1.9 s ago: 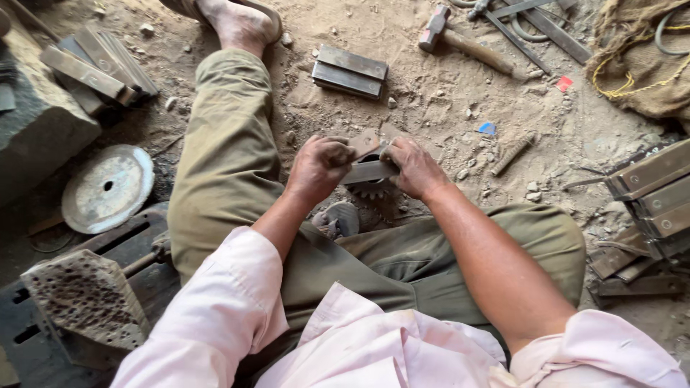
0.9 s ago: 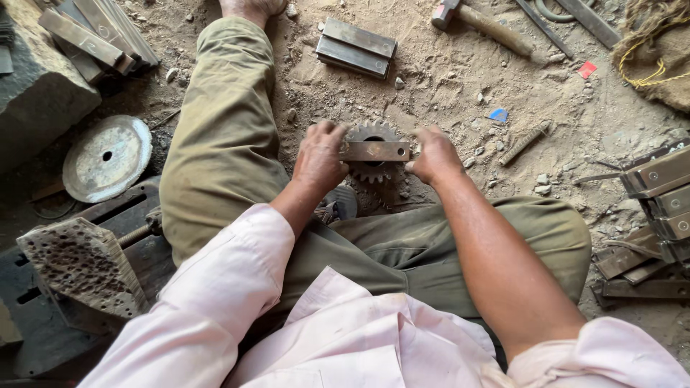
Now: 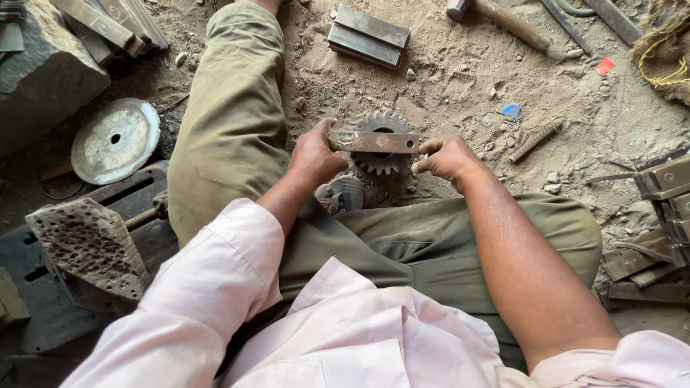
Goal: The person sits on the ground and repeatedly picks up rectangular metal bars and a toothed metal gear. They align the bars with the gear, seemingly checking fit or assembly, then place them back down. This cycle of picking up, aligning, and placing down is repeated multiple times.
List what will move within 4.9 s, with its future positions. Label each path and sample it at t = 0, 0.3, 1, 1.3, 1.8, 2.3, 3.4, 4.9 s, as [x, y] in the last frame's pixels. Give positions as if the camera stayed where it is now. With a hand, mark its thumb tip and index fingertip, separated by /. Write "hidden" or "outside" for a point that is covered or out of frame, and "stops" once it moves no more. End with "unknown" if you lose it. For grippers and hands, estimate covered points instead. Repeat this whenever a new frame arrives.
left hand: [337, 160]/[333, 121] [344, 155]/[345, 133] [358, 157]/[359, 130] [360, 154]/[359, 134] [358, 158]/[360, 125] [344, 171]/[346, 159] [343, 171]/[339, 166] [393, 157]/[400, 142]
right hand: [415, 170]/[415, 152] [415, 160]/[412, 135] [413, 159]/[415, 141] [410, 161]/[414, 139] [410, 162]/[412, 135] [415, 171]/[415, 148] [418, 169]/[418, 153] [415, 146]/[418, 145]

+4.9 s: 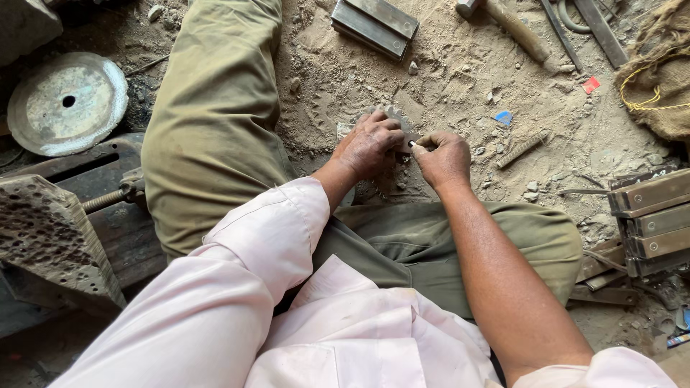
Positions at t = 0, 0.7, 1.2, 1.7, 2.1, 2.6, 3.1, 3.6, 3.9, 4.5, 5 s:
brown metal bar with a hole: [379, 137] [379, 136] [378, 135] [379, 138] [381, 138] [380, 138] [377, 139] [381, 139] [391, 141] [267, 64] [285, 30]
dark grey flat metal bar: hidden hidden hidden hidden hidden hidden hidden hidden hidden [365, 136] [375, 39]
small white chalk piece: [412, 143] [414, 144] hidden hidden hidden [414, 144] [427, 138] [440, 131] [449, 126] [416, 70] [391, 26]
left hand: [392, 158]/[402, 143] [395, 157]/[404, 142] [396, 148]/[404, 142] [399, 150]/[408, 142] [395, 158]/[407, 143] [394, 158]/[403, 146] [399, 156]/[407, 142] [399, 155]/[407, 145] [395, 156]/[405, 149] [276, 52]/[268, 43] [293, 32]/[286, 15]
right hand: [414, 149]/[417, 148] [417, 146]/[416, 144] [417, 136]/[418, 146] [416, 147]/[415, 150] [418, 145]/[420, 150] [417, 147]/[418, 143] [420, 144]/[413, 152] [418, 151]/[417, 155] [457, 131]/[456, 136] [376, 150]/[377, 120] [376, 62]/[383, 48]

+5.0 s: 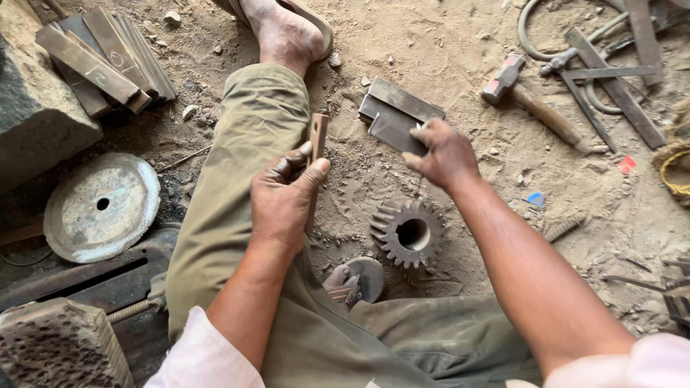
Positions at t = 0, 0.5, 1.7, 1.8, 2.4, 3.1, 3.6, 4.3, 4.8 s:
brown metal bar with a hole: [315, 162] [343, 160] [378, 192] [379, 188] [395, 194] [430, 225] [431, 237] [412, 227] [422, 229]
dark grey flat metal bar: [401, 134] [397, 115] [408, 116] stops
brownish flat metal bar: hidden hidden outside outside [575, 241] [427, 236] [432, 246] hidden hidden
small white chalk piece: [418, 127] [437, 137] hidden hidden [605, 267] hidden hidden hidden hidden
left hand: [324, 166]/[315, 145] [345, 177]/[339, 160] [379, 208]/[373, 191] [378, 207]/[373, 189] [396, 211]/[389, 194] [420, 241]/[430, 228] [414, 253]/[435, 216] [385, 250]/[367, 191] [383, 243]/[385, 191]
right hand: [404, 162]/[410, 147] [419, 151]/[428, 135] outside outside [573, 266]/[584, 259] [445, 244]/[448, 233] [443, 266]/[453, 234] [450, 262]/[451, 244] [450, 262]/[454, 244]

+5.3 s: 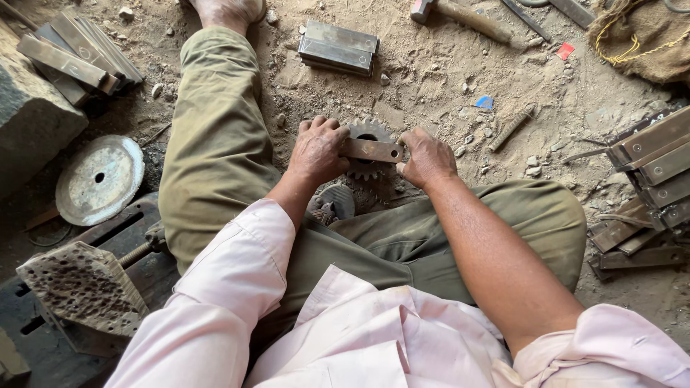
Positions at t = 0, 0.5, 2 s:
left hand: [342, 162]/[346, 137] [346, 164]/[348, 140] [358, 173]/[350, 126]

